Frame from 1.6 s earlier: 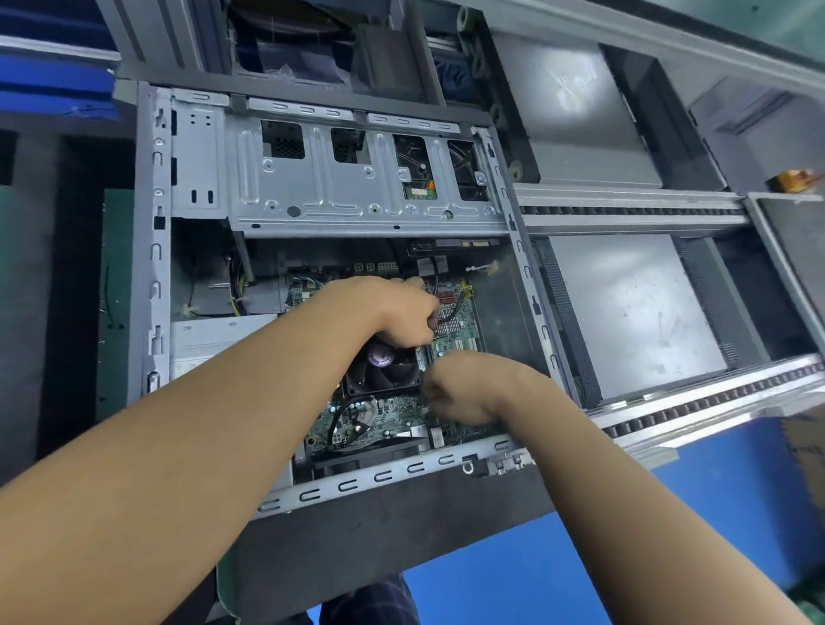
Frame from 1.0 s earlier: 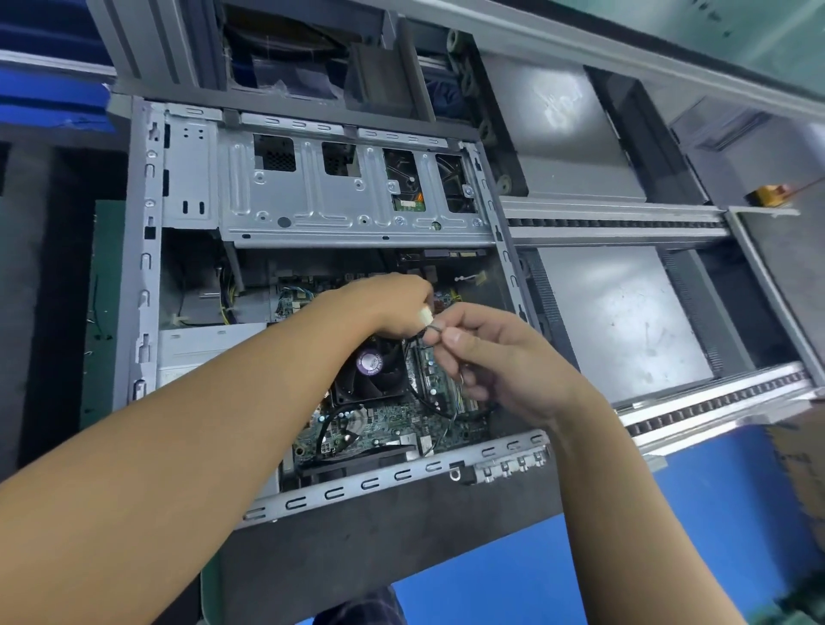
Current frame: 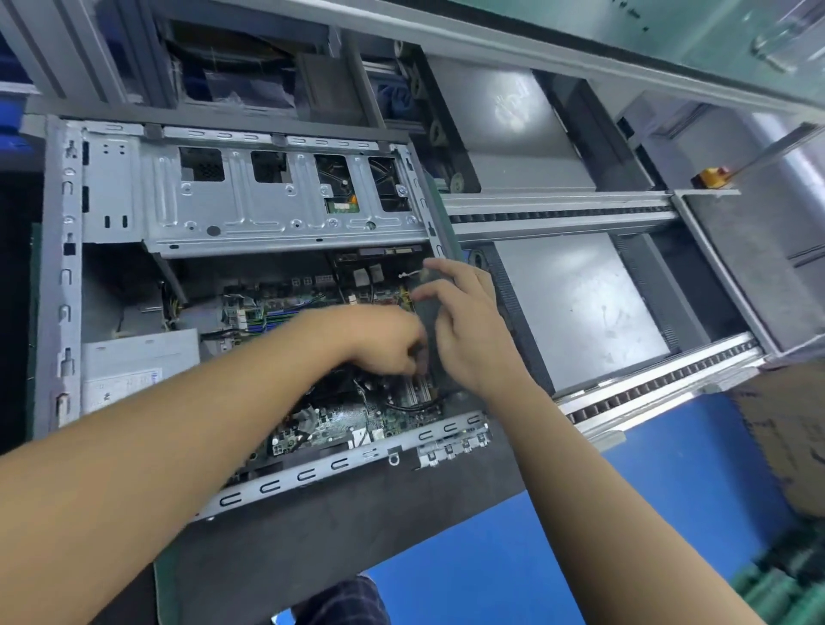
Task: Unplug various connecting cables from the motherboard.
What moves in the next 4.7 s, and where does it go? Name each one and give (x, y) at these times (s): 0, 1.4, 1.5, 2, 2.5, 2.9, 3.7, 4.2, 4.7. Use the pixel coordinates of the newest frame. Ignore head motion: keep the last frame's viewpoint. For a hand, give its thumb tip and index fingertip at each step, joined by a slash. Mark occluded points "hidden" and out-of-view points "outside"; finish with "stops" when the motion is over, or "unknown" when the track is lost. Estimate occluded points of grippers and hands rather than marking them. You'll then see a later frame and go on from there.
black cable with orange connector: (400, 405) (418, 399) (417, 400) (401, 384) (363, 318) (390, 362) hidden hidden hidden
left hand: (413, 370)/(411, 377) (432, 381)/(437, 371) (430, 381)/(437, 371) (427, 360)/(423, 354) (392, 329)/(397, 331) (347, 324)/(376, 333) (309, 307)/(319, 322) (300, 304)/(321, 321) (298, 305)/(320, 322)
right hand: (448, 311)/(419, 302) (459, 317)/(422, 312) (458, 317)/(422, 312) (455, 318)/(420, 308) (451, 303)/(420, 289) (443, 300)/(437, 288) (292, 389)/(269, 411) (310, 414)/(293, 427) (317, 426)/(309, 423)

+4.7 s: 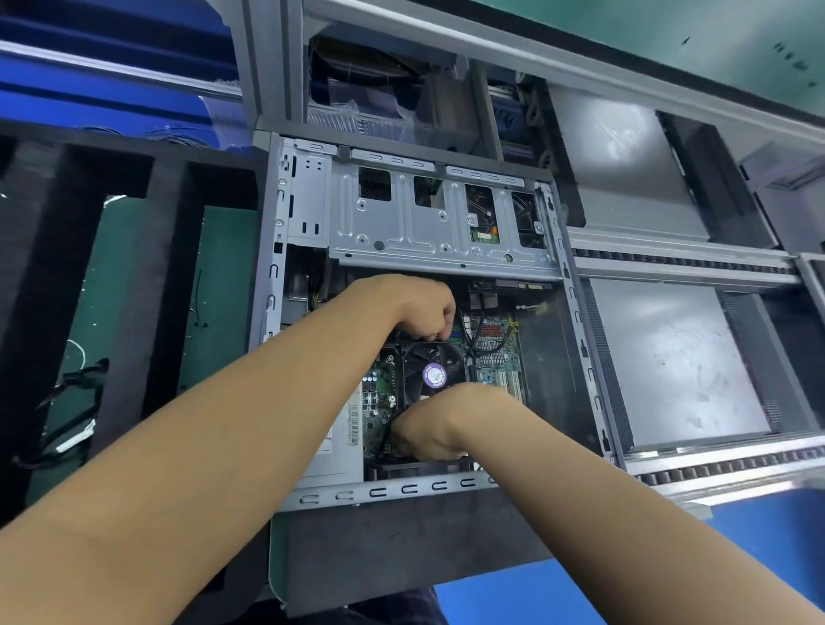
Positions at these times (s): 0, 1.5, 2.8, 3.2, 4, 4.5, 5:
black cable with yellow connector: (499, 343) (499, 343) (510, 331) (514, 330) (514, 328) (518, 329) (514, 339)
left hand: (424, 319)/(439, 338) (425, 322)/(438, 339) (514, 330)/(504, 328) (513, 326)/(503, 326) (512, 315)/(504, 326) (508, 319)/(506, 333) (500, 335)/(504, 336)
right hand: (428, 436)/(414, 430) (413, 429)/(389, 420) (497, 405)/(478, 409) (493, 403)/(476, 405) (490, 403)/(476, 404) (489, 407)/(479, 412) (490, 412)/(479, 417)

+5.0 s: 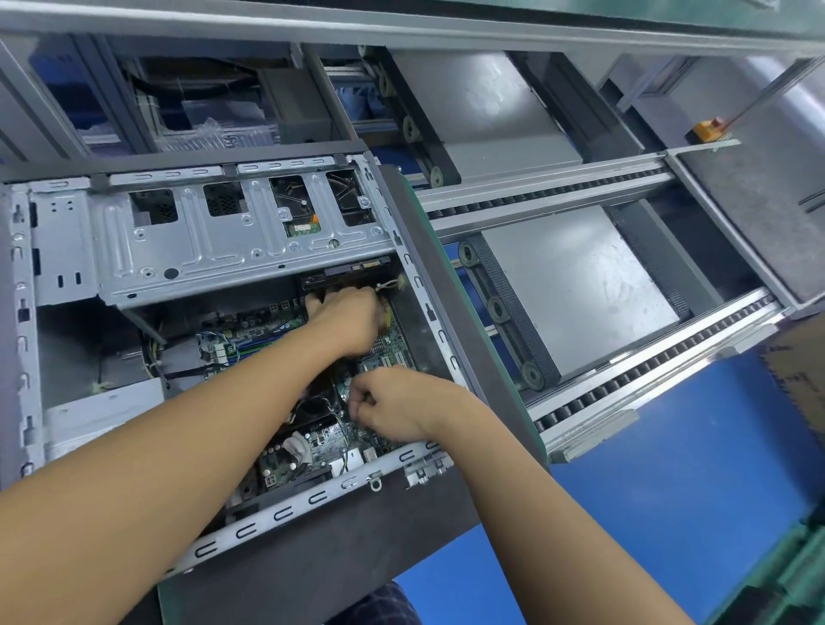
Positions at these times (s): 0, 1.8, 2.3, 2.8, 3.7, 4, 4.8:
black cable with yellow connector: (385, 318) (376, 320) (373, 319) (373, 317) (342, 374) (363, 340) (357, 306)
right hand: (361, 404)/(356, 412) (373, 359)/(372, 366) (375, 359)/(374, 367) (369, 360)/(368, 366) (365, 372)/(365, 378) (357, 380)/(371, 348) (336, 332)/(353, 318)

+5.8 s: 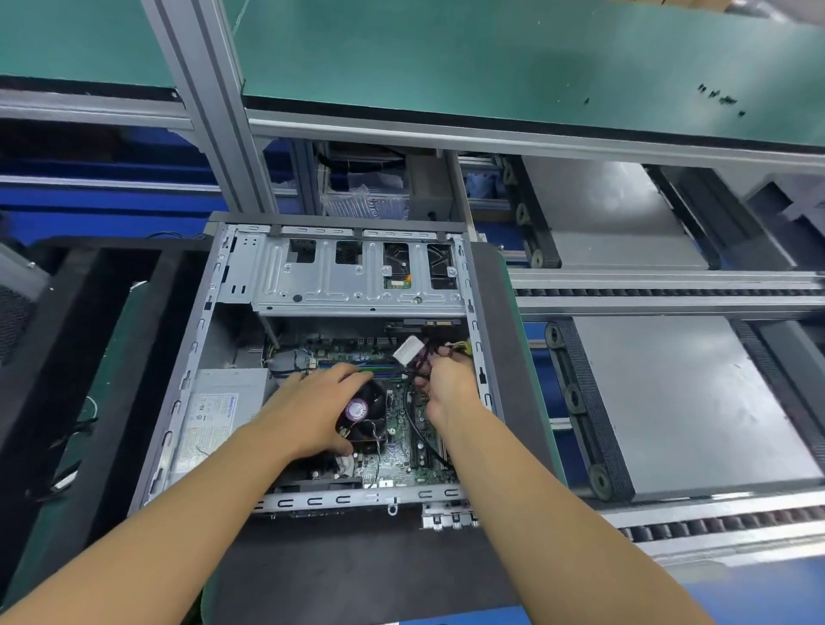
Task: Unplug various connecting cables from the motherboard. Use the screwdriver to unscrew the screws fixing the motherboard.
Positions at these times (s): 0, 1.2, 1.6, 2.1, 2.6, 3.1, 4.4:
black cable with yellow connector: (447, 349) (446, 368) (447, 373) hidden hidden hidden hidden
left hand: (355, 450)/(372, 364) (371, 428)/(403, 438) (316, 382)/(345, 377) (66, 424)/(91, 403) outside outside (49, 484)/(53, 487)
right hand: (431, 363)/(434, 350) (417, 407)/(427, 380) (383, 381)/(356, 393) (159, 386)/(116, 398) outside outside (29, 496)/(46, 490)

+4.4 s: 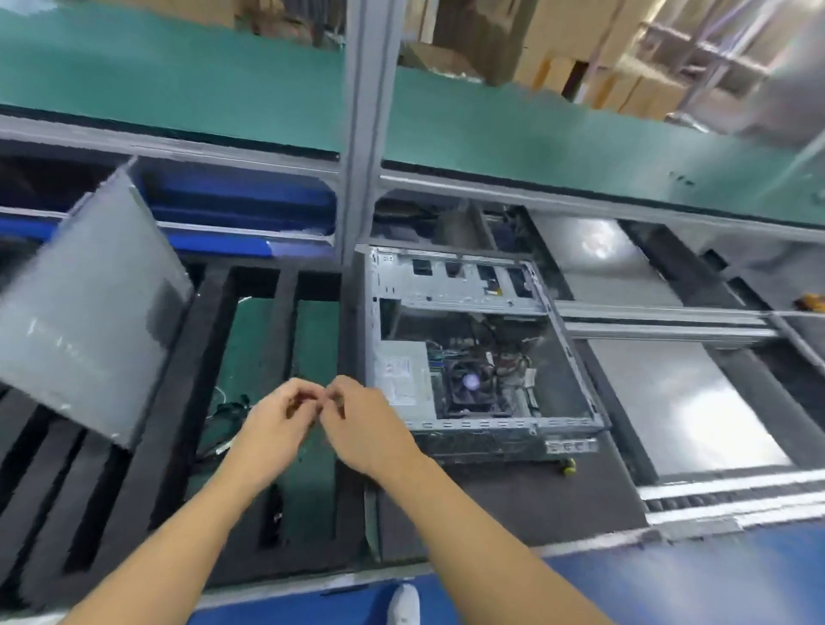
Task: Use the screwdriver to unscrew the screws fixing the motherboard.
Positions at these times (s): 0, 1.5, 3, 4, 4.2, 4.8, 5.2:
yellow and black screwdriver: (567, 466) (579, 397) (571, 352) (542, 390) stops
left hand: (312, 406)/(330, 401) (568, 378)/(567, 376) (524, 427)/(522, 418) (514, 393)/(515, 396) (515, 403)/(511, 401) (533, 430)/(518, 412) (533, 426)/(520, 414)
right hand: (328, 400)/(326, 403) (577, 412)/(567, 415) (550, 348)/(561, 354) (529, 393)/(533, 393) (532, 392)/(534, 393) (532, 393)/(536, 394) (536, 398)/(537, 398)

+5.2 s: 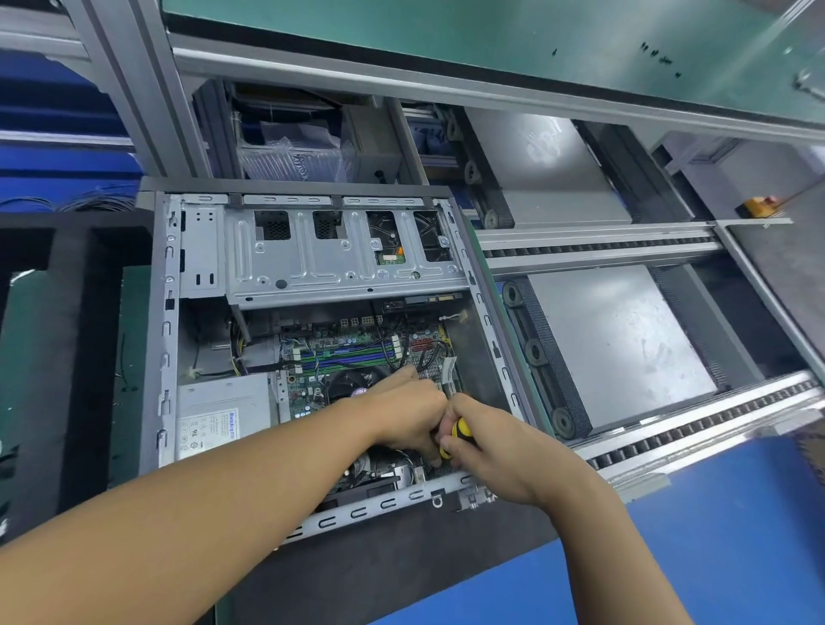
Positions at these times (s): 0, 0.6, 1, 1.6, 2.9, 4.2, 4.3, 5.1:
left hand: (446, 451)/(429, 434) (449, 457)/(430, 435) (451, 456)/(432, 433) (450, 458)/(430, 439) (440, 459)/(456, 433) (450, 459)/(454, 433) (450, 457)/(445, 437) (452, 465)/(457, 433)
right hand: (443, 435)/(445, 437) (449, 417)/(472, 407) (452, 419)/(473, 413) (458, 423)/(479, 416) (450, 444)/(465, 429) (457, 424)/(469, 416) (461, 428)/(456, 420) (455, 405)/(494, 421)

